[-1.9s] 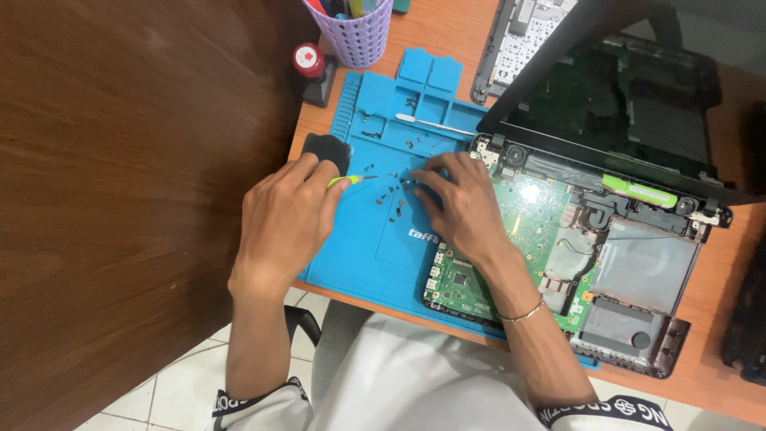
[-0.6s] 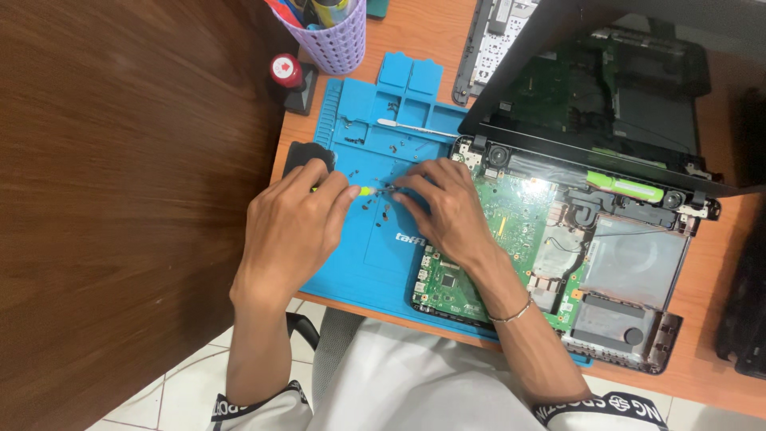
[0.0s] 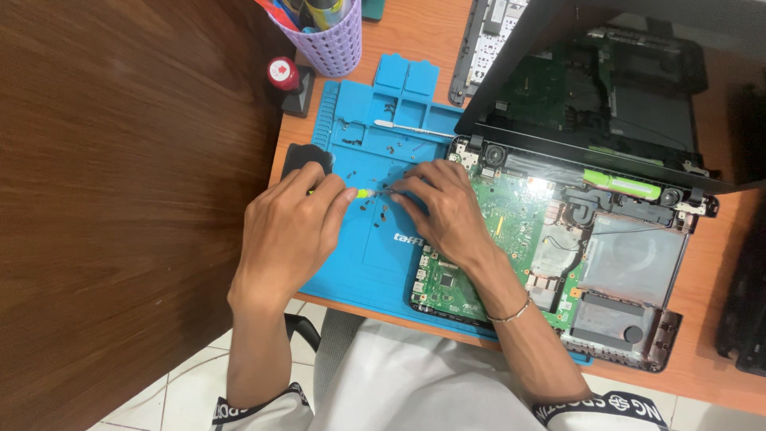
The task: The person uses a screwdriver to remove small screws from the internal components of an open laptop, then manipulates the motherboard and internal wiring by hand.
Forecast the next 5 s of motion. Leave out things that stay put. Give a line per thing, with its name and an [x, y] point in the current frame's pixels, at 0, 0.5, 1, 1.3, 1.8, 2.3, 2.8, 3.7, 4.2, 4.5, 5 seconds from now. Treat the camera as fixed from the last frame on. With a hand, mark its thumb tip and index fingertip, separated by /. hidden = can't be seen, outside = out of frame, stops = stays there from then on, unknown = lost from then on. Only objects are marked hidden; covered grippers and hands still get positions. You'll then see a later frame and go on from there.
lime green screwdriver: [359, 193] [360, 194] [369, 192] [401, 187] hidden hidden hidden hidden hidden hidden hidden
left hand: [352, 194]/[337, 200] [351, 195]/[336, 199] [369, 197]/[352, 193] [401, 192]/[381, 189] [474, 173]/[459, 164] [490, 165]/[477, 157] [487, 165]/[467, 159] [495, 169]/[475, 162] [477, 180]/[496, 163] [475, 174]/[492, 160] [470, 161]/[469, 158]
right hand: [397, 201]/[395, 190] [397, 201]/[398, 189] [408, 199]/[413, 189] [436, 195]/[444, 180] [489, 192]/[497, 175] [496, 196]/[505, 173] [500, 195]/[511, 166] [496, 197]/[502, 172] stops

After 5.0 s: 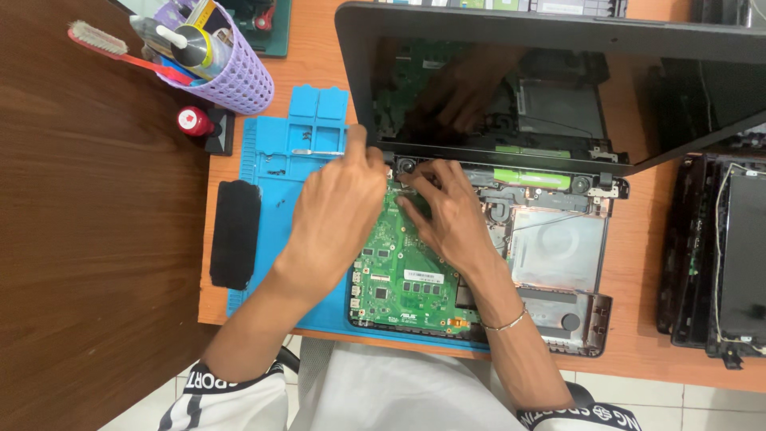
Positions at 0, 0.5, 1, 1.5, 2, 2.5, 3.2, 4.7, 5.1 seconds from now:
left hand: [362, 174]/[360, 172] [366, 184]/[372, 171] [365, 183]/[367, 177] [373, 187]/[379, 173] [375, 186]/[381, 176] [375, 187]/[381, 177] [354, 188]/[352, 184] [356, 183]/[359, 177] [365, 181]/[370, 173]

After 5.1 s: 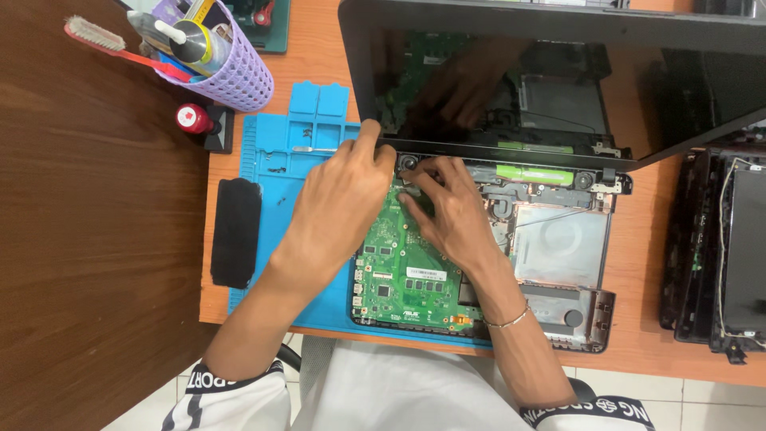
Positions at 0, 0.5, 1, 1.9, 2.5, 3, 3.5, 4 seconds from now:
left hand: [366, 177]/[372, 169] [376, 178]/[380, 169] [360, 173]/[354, 173] [353, 182]/[359, 176] [369, 189]/[373, 185] [351, 171]/[357, 161] stops

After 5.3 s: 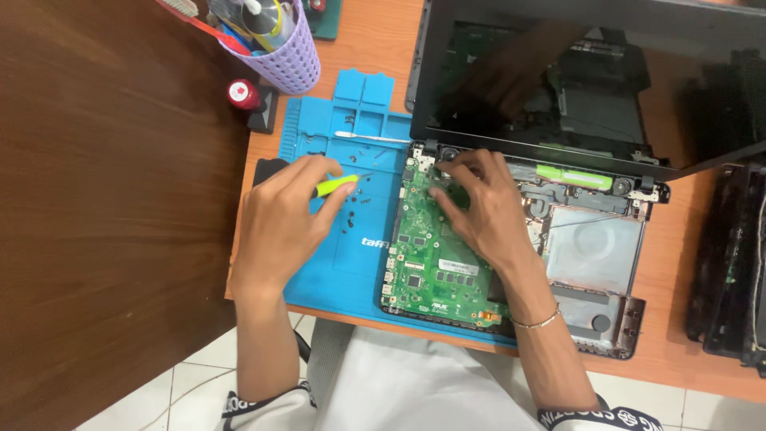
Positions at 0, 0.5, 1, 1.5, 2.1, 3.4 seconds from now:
lime green screwdriver: [336, 184] [300, 176] [269, 186] [291, 189] [298, 186] [313, 185]
left hand: [351, 186]/[333, 176] [294, 166]/[293, 167] [247, 174]/[255, 175] [275, 170]/[280, 176] [284, 168]/[287, 174] [307, 175]/[305, 177]
right hand: [436, 192]/[443, 167] [391, 203]/[390, 179] [359, 196]/[352, 180] [349, 204]/[341, 189] [352, 203]/[340, 187] [365, 205]/[360, 195]

